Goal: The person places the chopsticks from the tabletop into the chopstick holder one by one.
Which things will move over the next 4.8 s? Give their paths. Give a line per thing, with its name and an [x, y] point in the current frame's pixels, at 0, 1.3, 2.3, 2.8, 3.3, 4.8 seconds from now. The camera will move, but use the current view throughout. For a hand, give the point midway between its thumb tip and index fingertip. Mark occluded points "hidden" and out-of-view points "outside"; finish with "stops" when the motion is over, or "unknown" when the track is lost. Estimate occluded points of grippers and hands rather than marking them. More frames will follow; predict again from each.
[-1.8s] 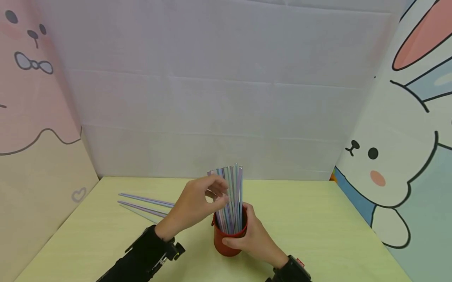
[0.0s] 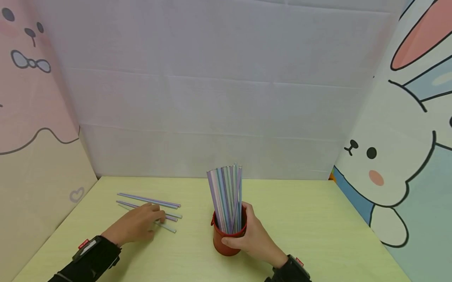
pale green chopstick: [147, 218] [153, 225] [193, 204] [222, 177] hidden hidden
left hand: [156, 227] [162, 225] [199, 196] [218, 165] unknown

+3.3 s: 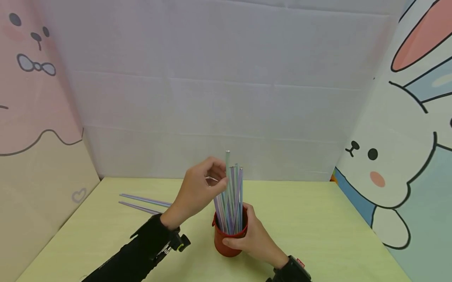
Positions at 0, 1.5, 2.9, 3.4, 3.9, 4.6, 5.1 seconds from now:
purple chopstick: [148, 211] [148, 211] [148, 212] [147, 217] [144, 221] [171, 214] [199, 199]

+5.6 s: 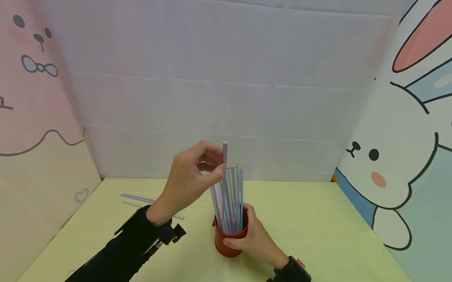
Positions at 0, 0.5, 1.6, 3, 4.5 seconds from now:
purple chopstick: [225, 184] [227, 194] hidden hidden hidden
pale green chopstick: [153, 210] [153, 210] [153, 210] [153, 210] [170, 214]
left hand: [222, 163] [224, 172] [218, 186] [169, 216] [181, 212]

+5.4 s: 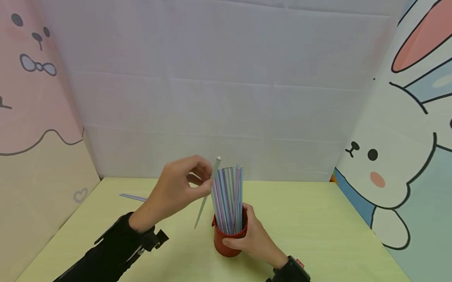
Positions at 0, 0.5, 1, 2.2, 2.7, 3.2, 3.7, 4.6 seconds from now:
pale green chopstick: [207, 193] [225, 184] [230, 195] hidden hidden hidden hidden hidden
left hand: [210, 179] [221, 167] [226, 178] [199, 180] [174, 197] [165, 209] stops

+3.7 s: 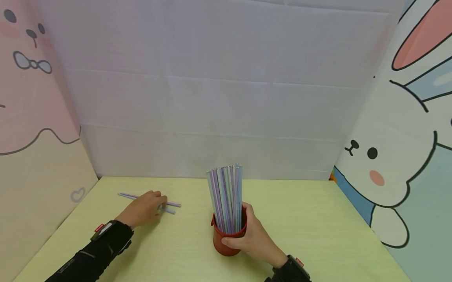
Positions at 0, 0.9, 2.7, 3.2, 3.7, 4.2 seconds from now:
light blue chopstick: [146, 204] [147, 210] hidden [233, 198] [235, 203] hidden

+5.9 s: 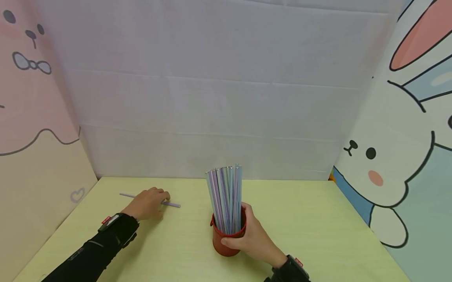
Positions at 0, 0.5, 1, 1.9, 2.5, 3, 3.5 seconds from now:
purple chopstick: [150, 200] [147, 205] [151, 214] [175, 207] [204, 189] [226, 188] [229, 196]
left hand: [164, 207] [161, 212] [165, 212] [185, 198] [206, 174] [221, 168] [226, 177]

